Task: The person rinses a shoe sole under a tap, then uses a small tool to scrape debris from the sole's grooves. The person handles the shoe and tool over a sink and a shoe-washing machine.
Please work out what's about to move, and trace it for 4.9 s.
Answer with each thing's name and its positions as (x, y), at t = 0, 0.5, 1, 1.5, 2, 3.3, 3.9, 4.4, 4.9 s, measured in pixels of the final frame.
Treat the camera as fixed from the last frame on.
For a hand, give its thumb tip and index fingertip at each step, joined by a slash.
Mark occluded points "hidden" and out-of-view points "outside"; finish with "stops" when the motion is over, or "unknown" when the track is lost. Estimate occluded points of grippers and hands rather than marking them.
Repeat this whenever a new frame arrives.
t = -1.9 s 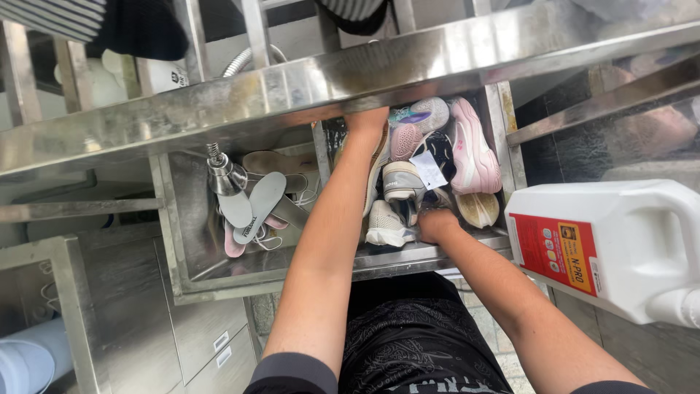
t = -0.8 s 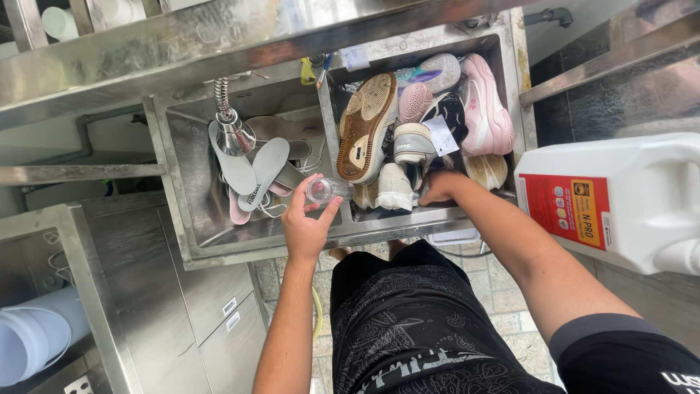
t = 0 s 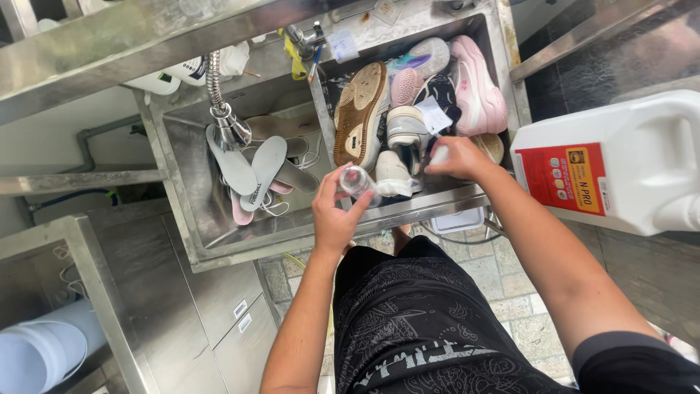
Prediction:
small clear plastic bottle: (359, 185) (396, 197) hidden hidden hidden (375, 289) outside outside outside
white sponge block: (440, 155) (433, 169) (422, 170) (404, 194) (401, 204) (433, 269) (256, 359) (167, 370) (111, 374)
white sponge block: hidden hidden hidden hidden hidden (418, 280) outside hidden hidden
left hand: (371, 192)/(351, 164) (398, 210)/(389, 186) (376, 223)/(389, 202) (366, 230)/(368, 225) (359, 243)/(364, 237) (395, 306)/(387, 270) outside outside outside
right hand: (429, 172)/(437, 157) (413, 167)/(433, 158) (400, 176)/(414, 165) (385, 201)/(399, 195) (384, 207)/(395, 206) (457, 264)/(449, 245) (278, 342)/(285, 323) (202, 372)/(214, 332) (153, 377)/(149, 339)

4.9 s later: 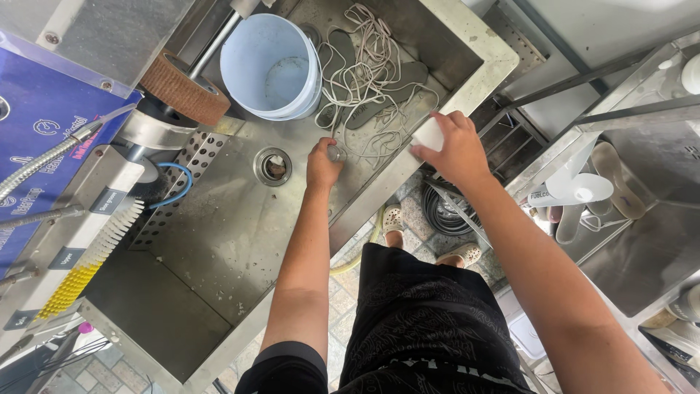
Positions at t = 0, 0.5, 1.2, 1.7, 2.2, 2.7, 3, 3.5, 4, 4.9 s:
small clear plastic bottle: (337, 153) (333, 160) (328, 169) stops
white sponge block: (429, 135) (404, 154) (412, 170) (459, 68) stops
white sponge block: hidden hidden (376, 206) (395, 181) (401, 117) stops
left hand: (341, 163)/(333, 142) (368, 191)/(366, 154) (373, 222)/(353, 211) (409, 200)/(387, 175) (449, 170)/(443, 157) (623, 188)/(627, 173) (689, 189)/(695, 172) (695, 183)/(699, 166) (633, 158)/(633, 144) (686, 165)/(685, 149)
right hand: (415, 152)/(433, 114) (395, 177)/(405, 114) (415, 205)/(403, 155) (504, 197)/(511, 173) outside outside outside outside outside outside

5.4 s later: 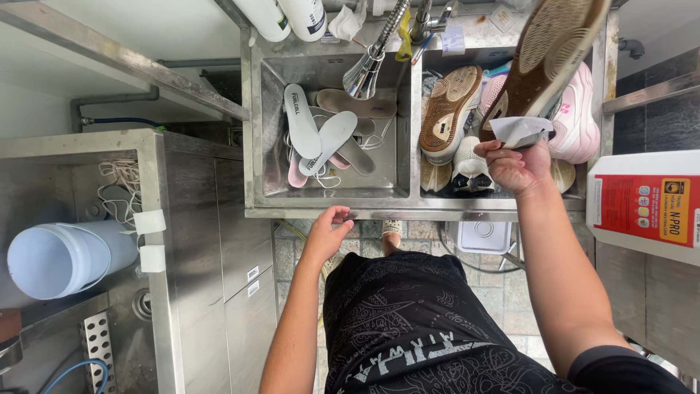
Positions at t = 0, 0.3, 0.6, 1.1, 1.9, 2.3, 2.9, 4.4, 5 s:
gray sneaker with brown sole and paper tag: (544, 63) (569, 89) (527, 151) (298, 303) outside outside outside outside outside
left hand: (351, 224)/(347, 212) (341, 254)/(337, 242) (318, 307)/(314, 293) outside outside outside outside outside outside
right hand: (518, 121)/(497, 138) (506, 142)/(490, 155) (520, 206)/(503, 195) (348, 325)/(339, 306) outside outside outside outside outside

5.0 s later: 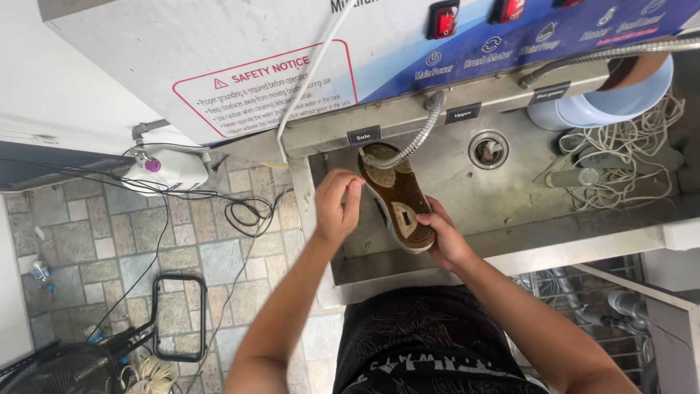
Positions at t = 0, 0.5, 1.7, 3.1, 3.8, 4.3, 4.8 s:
gray sneaker with brown sole and paper tag: (396, 197) (376, 189) (378, 182) (364, 188) (398, 207) (396, 196) (403, 203)
left hand: (358, 181)/(358, 181) (330, 146)/(355, 140) (339, 131)/(355, 127) (325, 144)/(339, 137) (335, 169)/(356, 158) (345, 154)/(357, 147) (341, 166)/(354, 158)
right hand: (422, 217)/(415, 198) (397, 192)/(391, 175) (368, 201)/(391, 151) (354, 197)/(376, 164) (431, 267)/(428, 209) (412, 250)/(420, 192) (432, 245)/(428, 197)

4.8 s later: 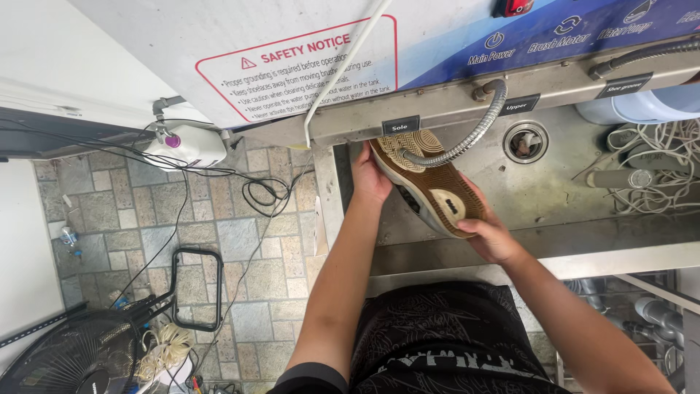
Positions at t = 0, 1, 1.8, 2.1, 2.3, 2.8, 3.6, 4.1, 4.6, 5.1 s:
gray sneaker with brown sole and paper tag: (429, 182) (478, 200) (469, 187) (462, 190) (456, 201) (397, 205) (388, 203) (345, 230) (315, 248) (323, 249)
left hand: (364, 142)/(378, 133) (419, 196)/(400, 155) (401, 186)/(388, 160) (399, 186)/(392, 172) (410, 204)/(400, 195) (377, 220)/(369, 214) (367, 219)/(362, 211) (331, 255)/(325, 247) (311, 279)/(306, 276) (329, 269)/(298, 255)
right hand: (460, 226)/(457, 176) (553, 218)/(532, 176) (583, 155)/(524, 151) (564, 146)/(510, 152) (544, 138)/(498, 152) (527, 69)/(534, 68) outside unknown

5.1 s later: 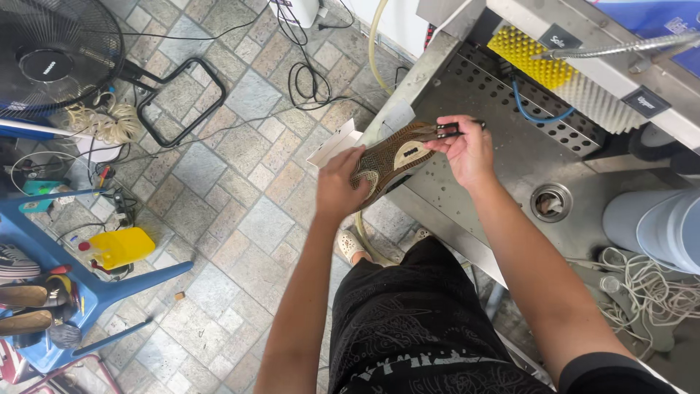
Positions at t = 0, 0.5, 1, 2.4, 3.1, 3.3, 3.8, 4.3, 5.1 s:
gray sneaker with brown sole and paper tag: (385, 161) (378, 175) (381, 171) stops
small black-handled scraping tool: (451, 130) (436, 143) (428, 151) (429, 122) (434, 133) (440, 127) (429, 134) (451, 125) (443, 123)
left hand: (372, 180)/(363, 145) (395, 188)/(374, 152) (398, 187)/(373, 151) stops
right hand: (464, 119)/(448, 115) (419, 145)/(423, 137) (410, 147)/(410, 140) (414, 134)/(413, 129) (415, 132)/(419, 130) (418, 126)/(418, 121) (409, 136)/(410, 132) (431, 123)/(432, 118) (425, 122)/(426, 119)

